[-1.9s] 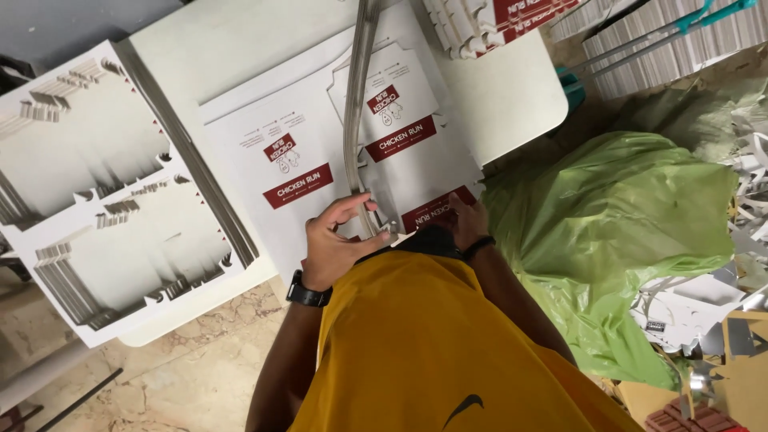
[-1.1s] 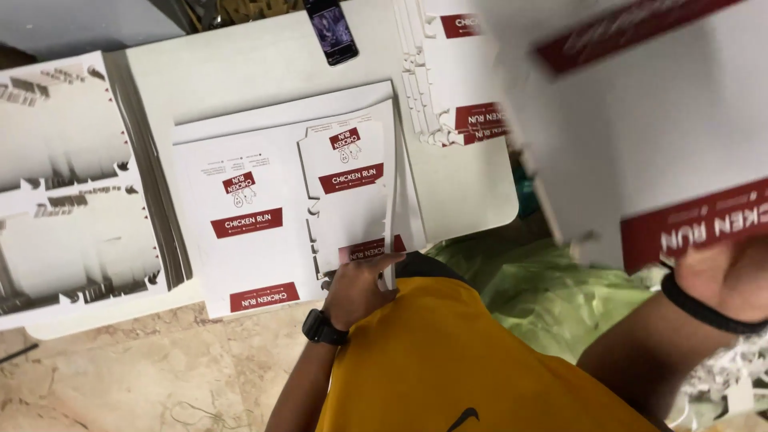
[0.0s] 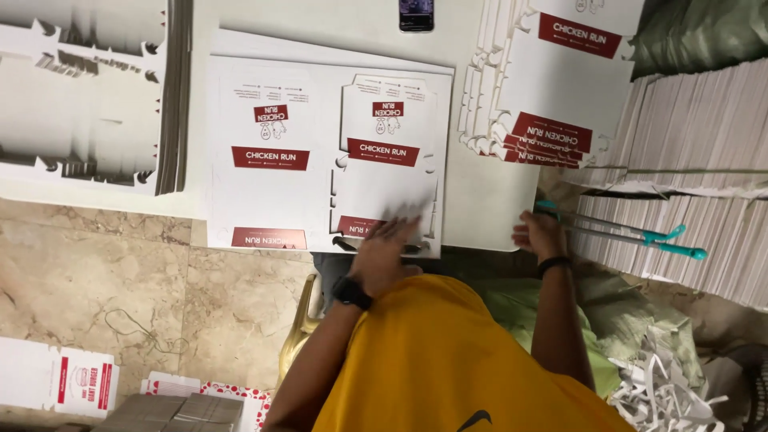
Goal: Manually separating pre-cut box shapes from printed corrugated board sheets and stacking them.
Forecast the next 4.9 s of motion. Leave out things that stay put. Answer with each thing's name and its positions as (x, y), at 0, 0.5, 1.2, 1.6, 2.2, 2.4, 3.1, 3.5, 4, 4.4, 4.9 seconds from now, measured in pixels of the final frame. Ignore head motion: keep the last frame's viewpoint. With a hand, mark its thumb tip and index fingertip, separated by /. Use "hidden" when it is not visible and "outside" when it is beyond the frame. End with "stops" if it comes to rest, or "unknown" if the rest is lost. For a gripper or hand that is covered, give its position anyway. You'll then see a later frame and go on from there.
die-cut cardboard sheet frame: (326, 158) (337, 156) (341, 154) (337, 159) (339, 163) (342, 164) (337, 164) (333, 161) (338, 165) (354, 169) (332, 160)
Chicken Run box blank bundle: (270, 162) (270, 162) (270, 170) (270, 169) (273, 169) (278, 171) (278, 167) (275, 166) (281, 170) (281, 170) (292, 177)
left hand: (417, 273)/(422, 218) (272, 250)/(280, 255) (282, 241)/(284, 249) (276, 251)/(275, 253) (274, 250)/(273, 259) (304, 250)/(299, 258) (304, 249)/(303, 255) (300, 253)/(294, 254) (294, 261)/(295, 271) (241, 187)/(241, 181) (325, 126)/(266, 86)
right hand: (519, 213)/(520, 218) (462, 187)/(462, 194) (284, 246)/(265, 184) (287, 244)/(267, 181) (287, 238)/(264, 181) (285, 243)/(264, 182) (286, 239)/(263, 181) (281, 244)/(258, 178) (304, 177)/(311, 151) (331, 137)/(351, 138) (326, 118)/(333, 128)

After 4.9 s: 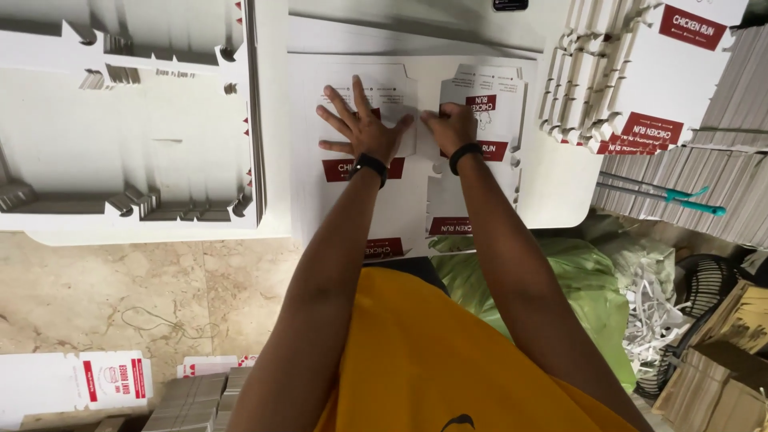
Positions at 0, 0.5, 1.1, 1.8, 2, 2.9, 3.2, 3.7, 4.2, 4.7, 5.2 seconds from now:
die-cut cardboard sheet frame: (420, 156) (419, 128) (439, 141) (434, 132) (431, 135) (438, 139) (402, 151) (428, 149) (444, 157) (434, 155) (437, 149)
Chicken Run box blank bundle: (362, 170) (360, 174) (361, 176) (362, 180) (364, 180) (361, 174) (352, 174) (367, 174) (377, 181) stops
left hand: (413, 120)/(350, 79) (397, 135)/(355, 81) (413, 178)/(385, 110) (415, 176)/(380, 115) (417, 175)/(383, 110) (409, 180)/(382, 106) (374, 178)/(362, 144) (330, 111)/(288, 88) (329, 105)/(310, 106) (324, 109)/(307, 107) (332, 123)/(314, 127)
right hand: (422, 115)/(437, 129) (403, 128)/(410, 117) (449, 96)/(423, 148) (434, 95)/(426, 139) (446, 103)/(419, 140) (430, 98)/(414, 117) (396, 146)/(384, 161) (423, 144)/(415, 149) (432, 114)/(451, 106) (334, 135)/(342, 150) (331, 132)/(337, 144)

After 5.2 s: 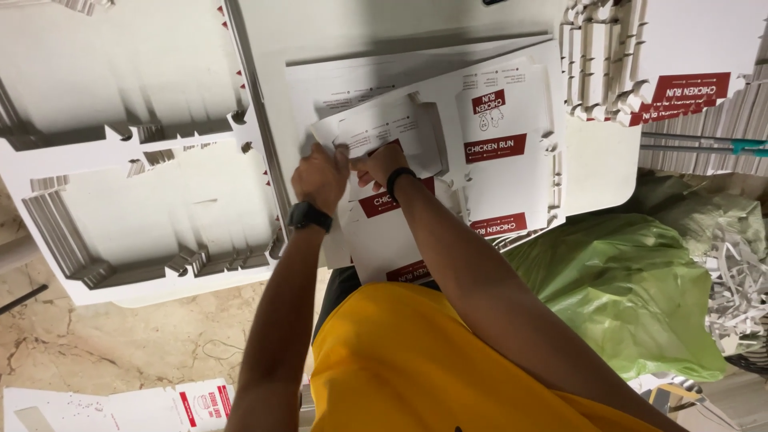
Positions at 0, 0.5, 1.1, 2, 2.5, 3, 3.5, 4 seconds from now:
left hand: (346, 155)/(331, 162) (342, 135)/(334, 160) (338, 153)/(352, 157) (328, 173)/(345, 202) (362, 211)/(356, 201) (369, 237)/(343, 225) (370, 230)/(349, 232) (368, 235)/(353, 237)
right hand: (347, 164)/(355, 173) (342, 149)/(352, 174) (362, 210)/(379, 222) (361, 209)/(377, 218) (363, 205)/(384, 209) (372, 201)/(378, 213) (378, 258)/(399, 266) (373, 255)/(388, 260)

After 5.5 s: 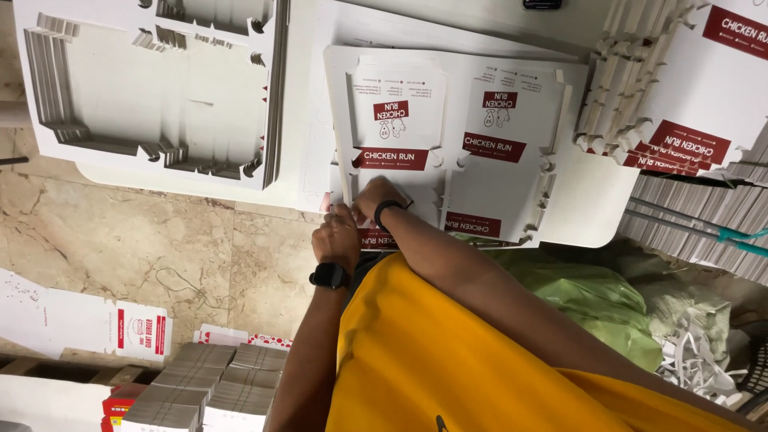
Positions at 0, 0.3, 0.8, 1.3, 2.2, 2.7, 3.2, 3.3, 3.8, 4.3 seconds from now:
left hand: (345, 219)/(339, 214) (343, 225)/(317, 217) (356, 230)/(349, 239) (361, 233)/(350, 243) (339, 227)/(329, 240) (349, 223)/(336, 240) (350, 223)/(336, 235) (348, 224)/(337, 237) (366, 226)/(353, 242) (355, 238)/(334, 235)
right hand: (354, 204)/(358, 215) (341, 212)/(354, 219) (344, 216)/(357, 222) (355, 244)/(380, 249) (344, 245)/(370, 246) (356, 232)/(371, 233) (357, 235)/(372, 219) (365, 232)/(373, 222) (368, 232)/(373, 228) (393, 224)/(399, 223)

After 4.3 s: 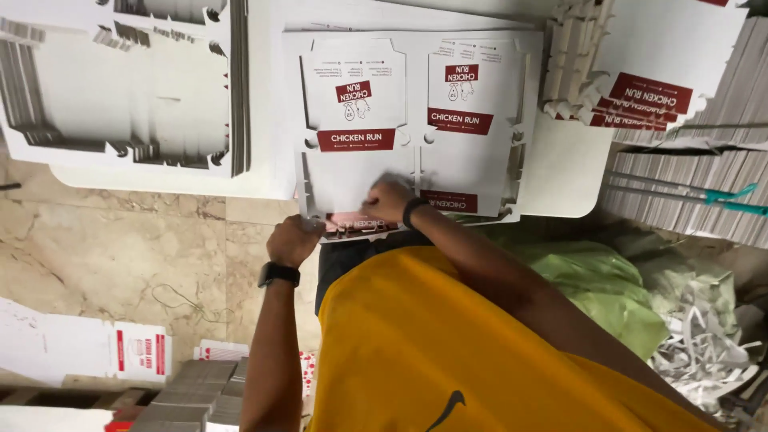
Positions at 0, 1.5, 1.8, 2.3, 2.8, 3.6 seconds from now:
left hand: (326, 226)/(307, 226) (395, 220)/(388, 149) (400, 222)/(388, 145) (395, 221)/(391, 145) (389, 220)/(392, 146) (392, 209)/(388, 144)
right hand: (363, 210)/(371, 209) (423, 215)/(405, 227) (424, 215)/(402, 229) (424, 213)/(403, 229) (410, 212)/(405, 231) (413, 213)/(409, 224)

